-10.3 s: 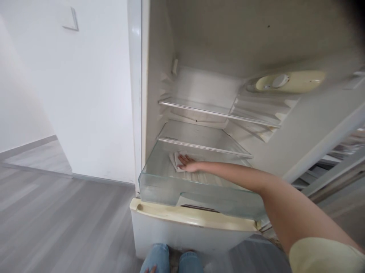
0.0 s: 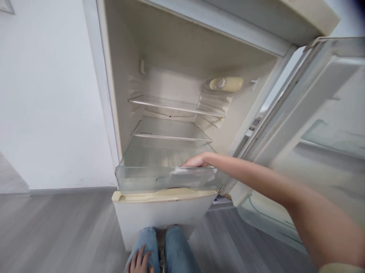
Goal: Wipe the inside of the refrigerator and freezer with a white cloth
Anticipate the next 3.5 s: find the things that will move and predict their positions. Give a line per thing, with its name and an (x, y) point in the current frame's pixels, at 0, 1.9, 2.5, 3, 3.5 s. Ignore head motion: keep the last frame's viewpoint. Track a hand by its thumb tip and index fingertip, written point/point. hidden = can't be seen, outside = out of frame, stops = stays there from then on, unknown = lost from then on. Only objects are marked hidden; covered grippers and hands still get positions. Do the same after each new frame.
white cloth: (191, 171) (202, 217) (217, 234) stops
clear plastic crisper drawer: (170, 168) (170, 168) (168, 170) (170, 159) (168, 152)
right hand: (178, 173)/(183, 180) (217, 208)/(208, 206) (243, 224)/(222, 223) (241, 234)/(221, 226) (242, 234)/(221, 226)

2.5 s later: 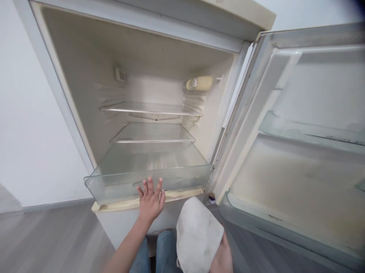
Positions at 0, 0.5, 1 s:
clear plastic crisper drawer: (149, 174) (154, 163) (153, 157)
left hand: (164, 191)/(161, 180) (160, 178)/(159, 166) (162, 167)/(160, 155)
right hand: (223, 224)/(202, 224) (225, 234)/(207, 227) (226, 234)/(208, 228)

